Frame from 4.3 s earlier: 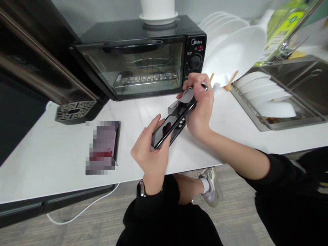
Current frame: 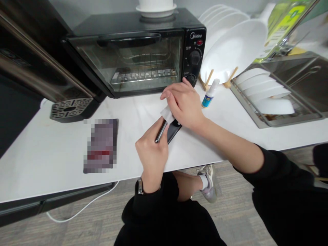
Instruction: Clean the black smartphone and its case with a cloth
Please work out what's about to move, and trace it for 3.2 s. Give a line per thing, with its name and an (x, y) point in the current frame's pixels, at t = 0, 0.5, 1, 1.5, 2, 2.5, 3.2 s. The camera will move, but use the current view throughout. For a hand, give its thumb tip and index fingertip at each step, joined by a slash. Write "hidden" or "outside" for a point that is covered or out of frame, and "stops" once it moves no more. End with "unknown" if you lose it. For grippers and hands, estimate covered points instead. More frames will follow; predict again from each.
black smartphone: (165, 124) (161, 134) (170, 105) (163, 126) (161, 132) (173, 105) hidden
light grey cleaning cloth: (168, 113) (164, 121) (147, 152) (168, 117) (163, 116) (153, 149) (152, 149)
left hand: (166, 127)/(165, 121) (167, 128)/(166, 124) (163, 127)/(156, 120) (165, 128)/(165, 123) (166, 128)/(165, 127) (163, 135)/(162, 135) unknown
right hand: (165, 93)/(160, 103) (162, 103)/(159, 112) (143, 146)/(135, 138) (164, 97)/(159, 103) (164, 99)/(159, 108) (148, 141)/(139, 137) (146, 138)/(137, 134)

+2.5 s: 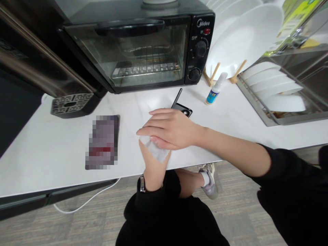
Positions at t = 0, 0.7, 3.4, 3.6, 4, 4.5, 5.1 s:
black smartphone: (176, 100) hidden (178, 101) (180, 99) (164, 129) (173, 120) (169, 126)
light grey cleaning cloth: (155, 147) (155, 147) (152, 147) (156, 145) (168, 117) (178, 100) (173, 110)
right hand: (150, 138)/(141, 133) (149, 135)/(138, 130) (145, 152)/(136, 135) (149, 141)/(139, 129) (166, 102)/(159, 106) (184, 79)/(171, 92) (177, 97)/(166, 105)

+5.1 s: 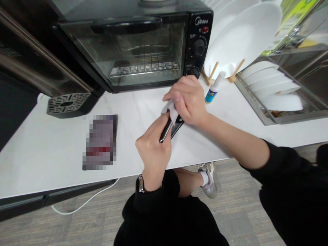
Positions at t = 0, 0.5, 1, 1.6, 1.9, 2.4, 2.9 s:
black smartphone: (168, 125) (181, 93) (179, 95) (180, 95) (163, 131) (170, 120) (169, 123)
light grey cleaning cloth: (172, 109) (156, 139) (153, 147) (153, 143) (167, 118) (175, 99) (176, 105)
left hand: (169, 127)/(171, 122) (167, 130)/(165, 136) (162, 130)/(163, 132) (166, 132)/(166, 136) (169, 126)/(168, 124) (171, 124)/(169, 114) (171, 124)/(167, 116)
right hand: (175, 96)/(164, 104) (152, 132)/(143, 126) (147, 140)/(139, 133) (152, 138)/(142, 130) (168, 105)/(157, 110) (180, 84)/(169, 96) (177, 94)/(171, 103)

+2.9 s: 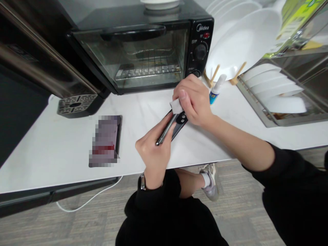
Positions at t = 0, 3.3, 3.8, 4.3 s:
black smartphone: (171, 123) (164, 138) (185, 129) (139, 135)
light grey cleaning cloth: (177, 106) hidden (183, 110) (190, 106)
left hand: (172, 124)/(168, 117) (164, 130)/(171, 129) (173, 134)/(181, 120) (165, 121)/(174, 121)
right hand: (178, 96)/(172, 105) (159, 128)/(146, 118) (192, 109)/(152, 90) (127, 140)/(118, 118)

